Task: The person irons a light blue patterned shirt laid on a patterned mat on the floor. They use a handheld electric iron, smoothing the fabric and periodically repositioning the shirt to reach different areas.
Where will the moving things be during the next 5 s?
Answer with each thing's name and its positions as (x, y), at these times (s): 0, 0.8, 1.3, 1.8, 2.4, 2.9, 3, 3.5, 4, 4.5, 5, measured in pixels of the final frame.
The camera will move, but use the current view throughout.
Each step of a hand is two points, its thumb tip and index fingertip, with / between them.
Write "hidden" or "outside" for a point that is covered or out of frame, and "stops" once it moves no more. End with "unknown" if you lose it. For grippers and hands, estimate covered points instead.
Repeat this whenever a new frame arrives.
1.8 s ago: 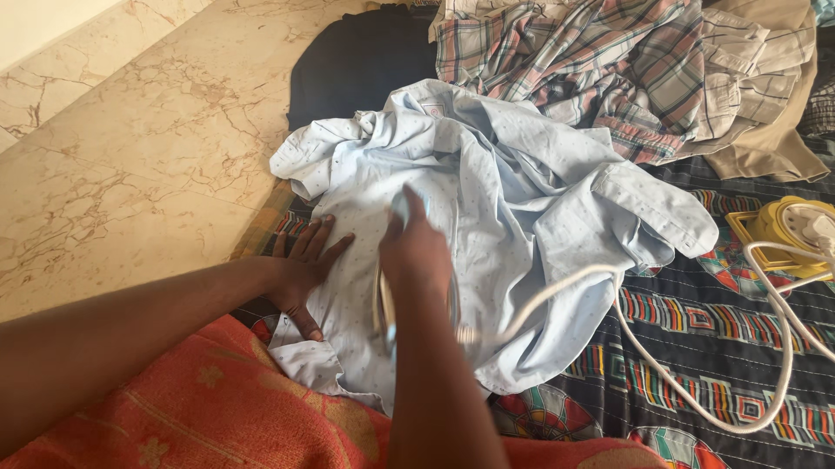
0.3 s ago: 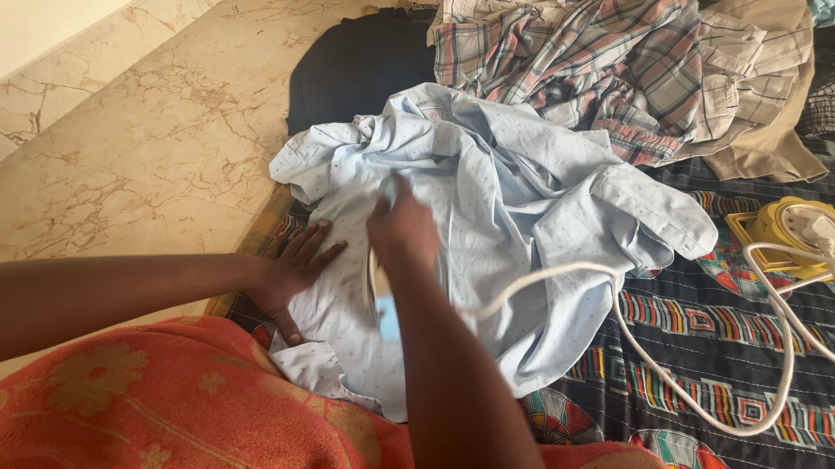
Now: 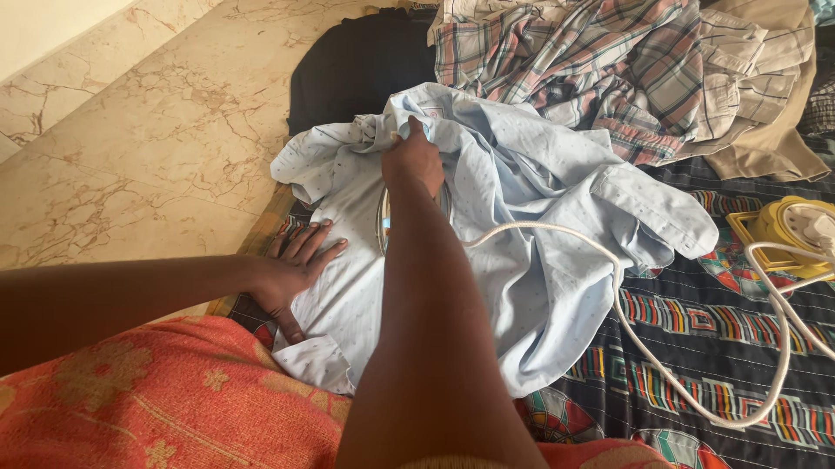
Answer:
blue and white electric iron: (412, 190) (399, 274) (399, 250) (391, 233) (372, 254) (356, 243) (345, 266) (332, 237) (339, 300) (336, 286) (346, 291)
left hand: (295, 349)/(340, 242) (294, 352)/(340, 243) (336, 233)/(346, 200) (324, 205)/(328, 172) (322, 201)/(324, 170) (319, 198)/(324, 169) (318, 200)/(324, 170) (318, 219)/(320, 172) (318, 197)/(325, 172) (297, 273)/(301, 245) (291, 300)/(301, 249)
right hand: (397, 143)/(414, 121) (377, 214)/(395, 187) (376, 196)/(392, 169) (366, 180)/(377, 153) (342, 200)/(356, 171) (328, 190)/(345, 161) (317, 214)/(333, 182) (299, 191)/(317, 165) (299, 254)/(313, 224) (300, 245)/(315, 209) (316, 241)/(334, 207)

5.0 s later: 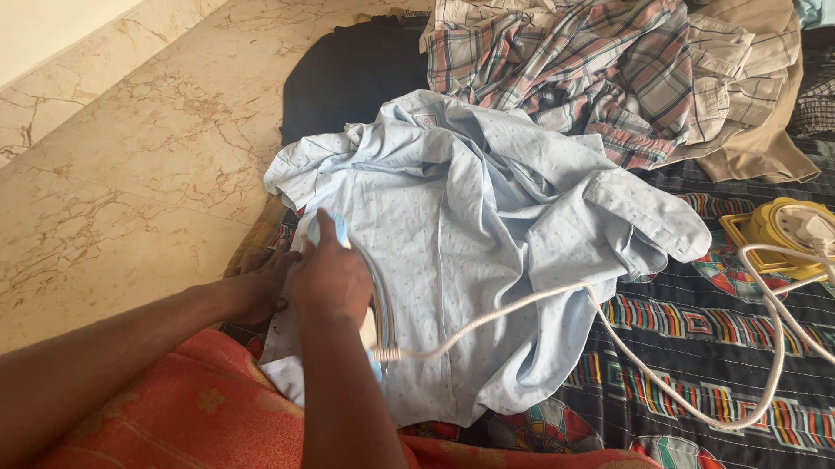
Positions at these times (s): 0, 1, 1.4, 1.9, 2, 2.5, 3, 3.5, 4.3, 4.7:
blue and white electric iron: (339, 296) (359, 270) (364, 305) (377, 290) (378, 272) (382, 331) (389, 264) (409, 320) (417, 244) (403, 327)
left hand: (284, 305)/(293, 254) (269, 384)/(311, 266) (267, 375)/(313, 265) (275, 379)/(313, 267) (279, 380)/(312, 267) (297, 363)/(318, 251) (281, 373)/(329, 266) (282, 377)/(330, 265) stops
right hand: (308, 247)/(326, 211) (334, 222)/(351, 189) (334, 255)/(351, 220) (351, 240)/(368, 206) (354, 224)/(371, 191) (353, 277)/(372, 238) (367, 213)/(384, 181) (381, 269)/(401, 228) (400, 195)/(421, 164) (375, 274)/(398, 236)

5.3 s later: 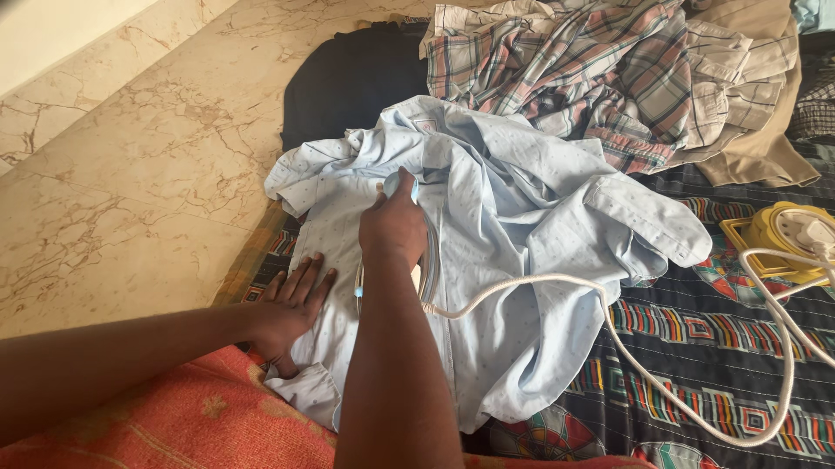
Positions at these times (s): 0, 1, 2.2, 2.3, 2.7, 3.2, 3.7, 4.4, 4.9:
blue and white electric iron: (397, 249) (390, 250) (378, 246) (376, 243) (365, 312) (360, 294) (348, 277) (336, 262) (330, 290)
left hand: (289, 382)/(329, 271) (288, 379)/(328, 271) (246, 400)/(307, 287) (246, 400)/(305, 286) (255, 388)/(304, 277) (239, 395)/(292, 276) (240, 398)/(290, 274) (284, 279)/(284, 260) (278, 275)/(275, 265)
right hand: (383, 200)/(406, 173) (373, 207)/(397, 174) (363, 211)/(386, 180) (361, 224)/(384, 191) (339, 270)/(356, 226) (334, 255)/(351, 211) (321, 242)/(335, 201) (308, 233)/(323, 188) (293, 257)/(308, 212)

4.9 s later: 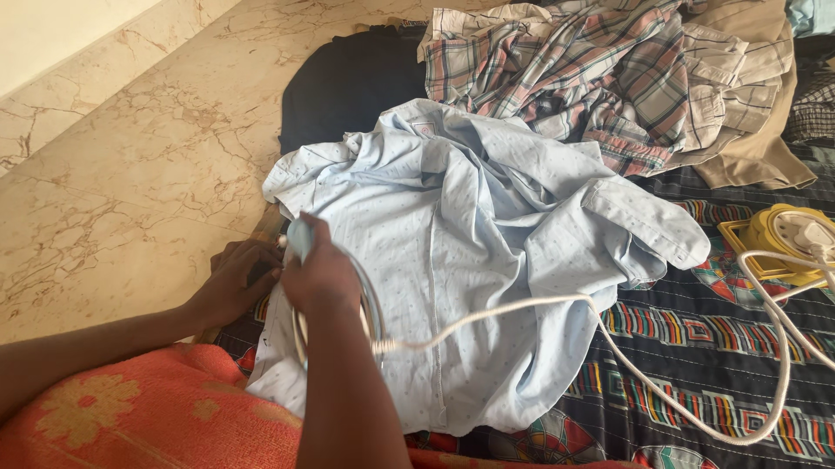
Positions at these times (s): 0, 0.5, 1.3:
blue and white electric iron: (330, 290) (314, 266) (300, 295)
right hand: (294, 257)/(309, 212) (283, 231)/(307, 190) (274, 256)/(299, 213)

